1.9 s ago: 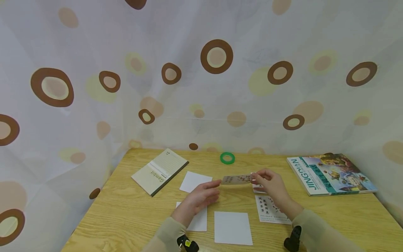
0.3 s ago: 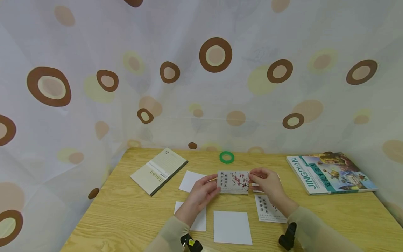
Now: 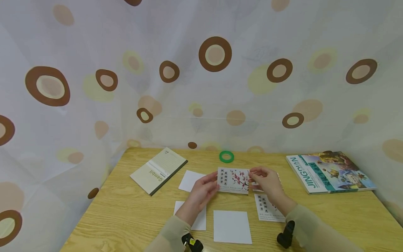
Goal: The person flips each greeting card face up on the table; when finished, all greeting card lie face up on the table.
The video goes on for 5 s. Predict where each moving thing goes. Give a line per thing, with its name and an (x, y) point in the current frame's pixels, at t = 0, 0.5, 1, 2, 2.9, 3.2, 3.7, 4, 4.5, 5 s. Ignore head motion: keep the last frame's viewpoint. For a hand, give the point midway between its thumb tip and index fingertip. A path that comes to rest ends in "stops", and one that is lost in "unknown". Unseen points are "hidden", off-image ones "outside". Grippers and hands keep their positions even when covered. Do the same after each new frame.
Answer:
left hand: (221, 176) (222, 176) (223, 176) (223, 177) (224, 175) (223, 175) (219, 179) (219, 183) (219, 194) (217, 199)
right hand: (252, 169) (253, 170) (254, 170) (256, 170) (256, 170) (256, 171) (254, 174) (253, 181) (252, 193) (250, 206)

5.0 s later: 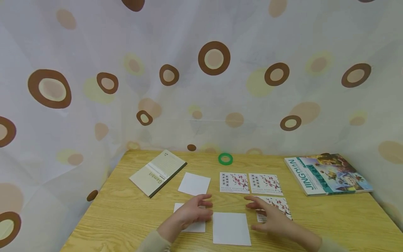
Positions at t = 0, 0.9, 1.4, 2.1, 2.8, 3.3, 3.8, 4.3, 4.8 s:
greeting card with pink carnations: (231, 228) (231, 228) (231, 228) (231, 228) (232, 229) (232, 228) (232, 227) (231, 223) (231, 220)
left hand: (216, 201) (216, 206) (216, 205) (215, 204) (217, 206) (216, 205) (217, 207) (218, 209) (220, 210)
right hand: (249, 207) (246, 233) (245, 231) (245, 232) (246, 234) (246, 232) (246, 234) (246, 228) (246, 221)

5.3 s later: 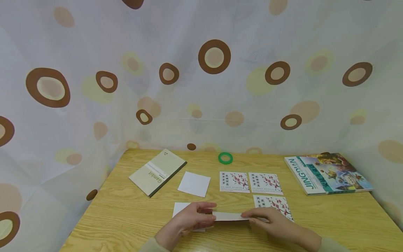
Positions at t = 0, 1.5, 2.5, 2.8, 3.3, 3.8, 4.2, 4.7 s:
greeting card with pink carnations: (231, 216) (236, 206) stops
right hand: (248, 214) (255, 194) stops

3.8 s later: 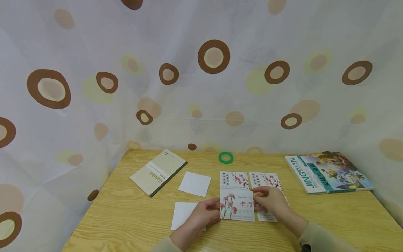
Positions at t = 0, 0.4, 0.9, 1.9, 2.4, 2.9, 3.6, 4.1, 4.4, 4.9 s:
left hand: (225, 203) (226, 204) (226, 203) (224, 201) (213, 191) (194, 183) (182, 181) stops
right hand: (256, 192) (256, 192) (256, 192) (257, 192) (252, 186) (243, 178) (225, 181) (216, 185) (211, 188) (206, 188)

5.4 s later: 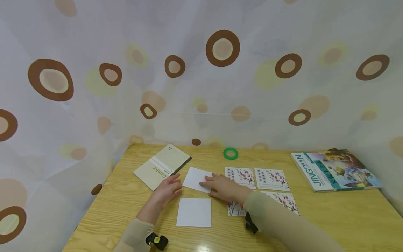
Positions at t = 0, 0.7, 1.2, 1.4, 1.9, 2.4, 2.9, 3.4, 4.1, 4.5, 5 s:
right hand: (208, 186) (208, 186) (207, 185) (207, 185) (208, 184) (208, 182) (210, 181) (211, 177) (215, 169) (216, 166) (220, 164)

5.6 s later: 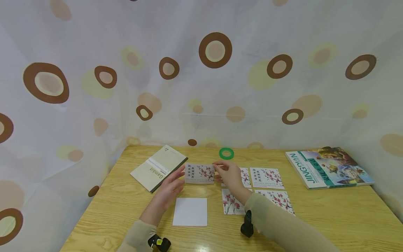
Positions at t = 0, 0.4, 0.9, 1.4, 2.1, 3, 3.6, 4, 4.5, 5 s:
left hand: (190, 172) (191, 172) (192, 172) (193, 173) (193, 173) (194, 172) (194, 172) (193, 173) (188, 177) (184, 180)
right hand: (217, 163) (219, 161) (220, 161) (223, 163) (224, 165) (225, 166) (224, 166) (223, 167) (222, 174) (220, 182)

